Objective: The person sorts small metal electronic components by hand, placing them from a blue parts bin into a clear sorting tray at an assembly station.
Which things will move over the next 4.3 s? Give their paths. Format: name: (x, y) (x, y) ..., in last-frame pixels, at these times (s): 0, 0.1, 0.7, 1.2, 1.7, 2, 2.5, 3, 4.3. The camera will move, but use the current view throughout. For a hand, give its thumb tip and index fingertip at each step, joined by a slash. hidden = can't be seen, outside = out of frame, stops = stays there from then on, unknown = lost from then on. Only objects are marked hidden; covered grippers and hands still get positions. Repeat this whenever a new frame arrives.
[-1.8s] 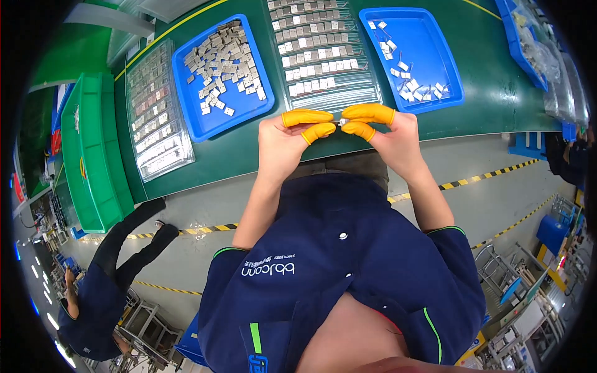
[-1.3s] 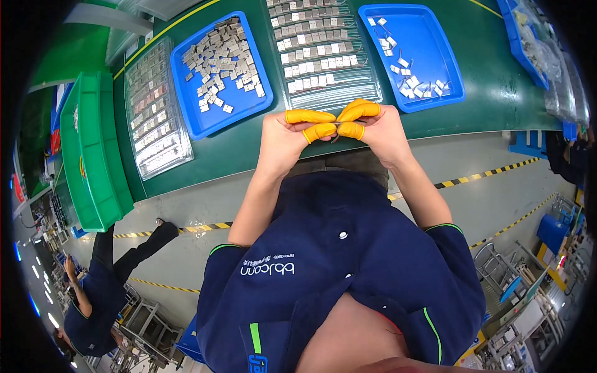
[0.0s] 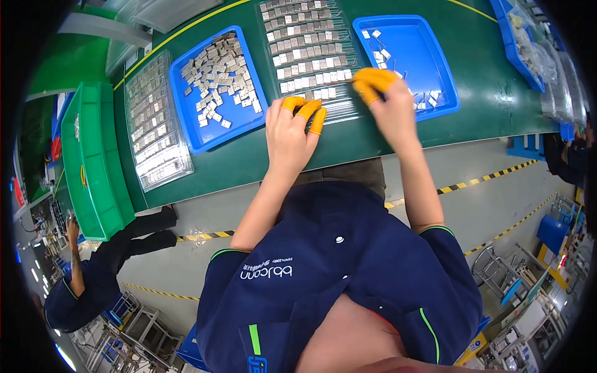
small metal shell: hidden hidden hidden (219, 121) (292, 102) (306, 112) (326, 140) (329, 117) (343, 89)
white wired component: hidden hidden hidden (419, 74) (319, 93) (313, 112) (331, 142) hidden hidden
left hand: (321, 116)/(315, 105) (315, 115)/(310, 104) (226, 125)/(215, 120) (231, 124)/(223, 113) (286, 114)/(280, 99) (298, 121)/(294, 109) (312, 142)/(313, 131) (312, 125)/(318, 115) (207, 121)/(201, 117)
right hand: (362, 90)/(364, 79) (398, 77)/(402, 68) (415, 70)/(421, 57) (417, 78)/(423, 67) (329, 100)/(329, 88) (324, 114)/(321, 103) (334, 146)/(330, 133) (339, 121)/(340, 113) (396, 54)/(400, 50)

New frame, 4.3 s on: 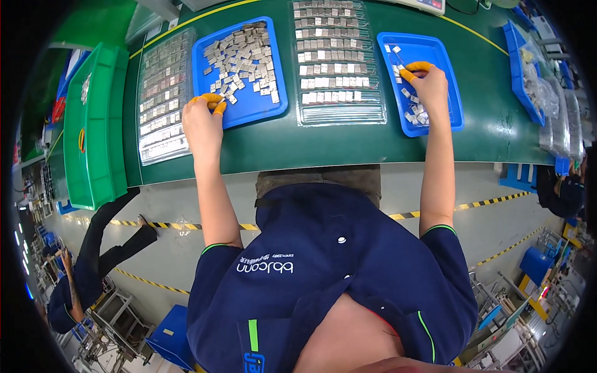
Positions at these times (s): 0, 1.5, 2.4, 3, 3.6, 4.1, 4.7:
small metal shell: (221, 101) (346, 138) (364, 97) stops
white wired component: (401, 69) (350, 139) hidden hidden hidden hidden hidden
small metal shell: hidden hidden hidden (236, 98) (231, 94) (333, 104) (325, 109)
white wired component: hidden hidden hidden (406, 94) (417, 91) (356, 103) (349, 113)
left hand: (219, 105)/(214, 100) (336, 135)/(337, 127) (220, 109)/(215, 104) (233, 106)/(217, 102) (232, 102)/(226, 96) (326, 111)/(325, 98) (323, 114)/(324, 101)
right hand: (410, 71)/(413, 67) (351, 140)/(349, 129) (380, 100)/(381, 94) (412, 99)/(419, 93) (422, 96)/(425, 88) (362, 111)/(363, 95) (350, 124)/(352, 108)

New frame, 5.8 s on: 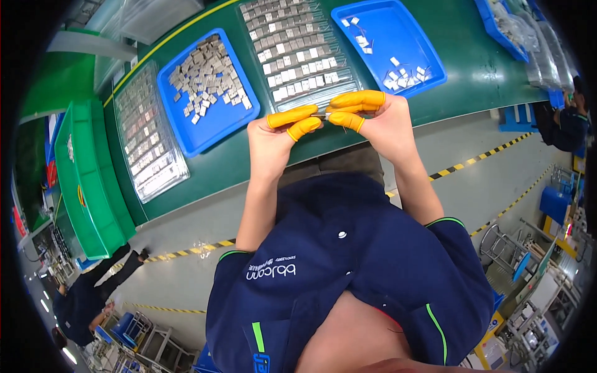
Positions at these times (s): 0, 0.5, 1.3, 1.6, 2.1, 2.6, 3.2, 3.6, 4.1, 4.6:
small metal shell: (320, 116) (325, 132) (336, 132) (328, 123) (314, 110) (332, 107) (330, 92) (344, 86) hidden hidden
white wired component: (328, 115) (332, 134) hidden hidden hidden hidden hidden hidden hidden hidden
left hand: (312, 122)/(310, 106) (315, 137)/(314, 122) (332, 137)/(333, 123) (329, 119)/(325, 104) (311, 113)/(308, 103) (325, 115)/(322, 101) (327, 95)/(321, 82) (320, 98)/(317, 83) (320, 105)/(317, 85) (316, 109)/(309, 84)
right hand: (336, 116)/(335, 103) (333, 136)/(328, 122) (341, 136)/(341, 125) (345, 122)/(346, 108) (334, 118)/(334, 112) (344, 127)/(345, 117) (353, 107)/(350, 95) (354, 90)/(355, 82) (356, 82)/(354, 74) (359, 73)/(358, 63)

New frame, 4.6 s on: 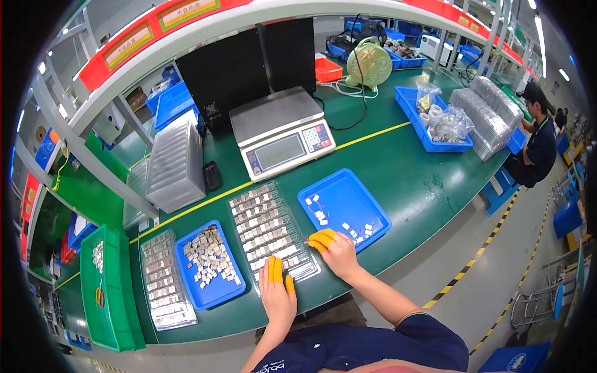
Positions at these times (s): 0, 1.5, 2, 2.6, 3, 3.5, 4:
white wired component: hidden hidden hidden hidden hidden (326, 208) (340, 191)
left hand: (288, 279)/(279, 262) (312, 279)/(300, 259) (301, 281)/(292, 261) (304, 302)/(297, 284) (245, 290)/(236, 280) (205, 286)/(196, 279) (203, 276)/(196, 268)
right hand: (317, 246)/(314, 239) (316, 259)/(311, 252) (319, 259)/(314, 250) (419, 255)/(354, 185) (393, 282)/(334, 199) (333, 210)/(336, 197) (343, 197)/(342, 189)

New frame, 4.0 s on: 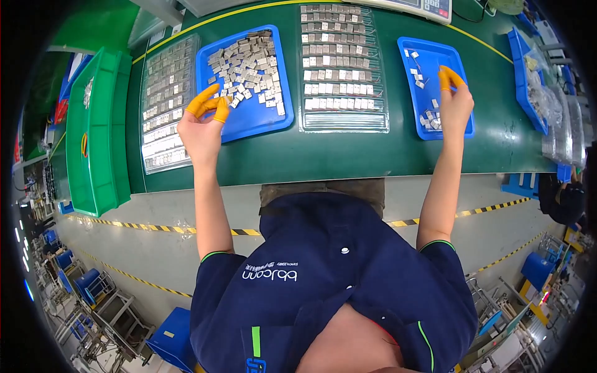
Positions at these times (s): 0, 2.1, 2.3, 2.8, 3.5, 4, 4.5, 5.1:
small metal shell: (222, 93) (320, 149) (317, 145) (308, 122) stops
white wired component: (441, 70) (326, 152) hidden hidden hidden hidden hidden hidden
small metal shell: hidden hidden hidden hidden (236, 97) (267, 108) (301, 109) (311, 115)
white wired component: hidden hidden hidden hidden (420, 83) (445, 81) (310, 114) (318, 118)
left hand: (228, 102)/(220, 91) (309, 149)/(311, 137) (309, 150)/(311, 137) (228, 115)/(222, 105) (238, 103)/(228, 97) (263, 115)/(260, 104) (293, 113)/(293, 99) (299, 117)/(298, 104)
right hand: (442, 77)/(443, 69) (326, 155)/(323, 141) (322, 149)/(320, 139) (324, 130)/(318, 120) (425, 94)/(431, 88) (444, 86)/(447, 84) (322, 120)/(318, 104) (321, 127)/(323, 110)

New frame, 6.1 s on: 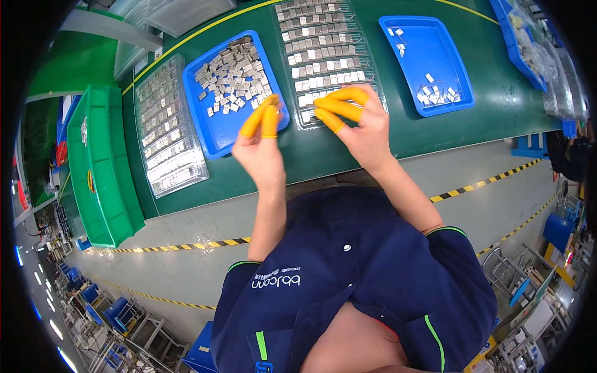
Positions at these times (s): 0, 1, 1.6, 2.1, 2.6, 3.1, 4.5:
small metal shell: hidden hidden hidden hidden (249, 114) (264, 97) (315, 107)
white wired component: hidden hidden (416, 49) (381, 66) (370, 75) (352, 94) hidden
left hand: (273, 111)/(269, 100) (227, 113)/(219, 110) (228, 116)/(222, 105) (247, 105)/(241, 95) (254, 118)/(243, 110) (265, 108)/(257, 96) (307, 117)/(306, 105)
right hand: (327, 114)/(326, 103) (433, 75)/(439, 65) (415, 55)/(420, 49) (384, 73)/(387, 57) (375, 83)/(375, 71) (357, 103)/(355, 89) (324, 120)/(322, 108)

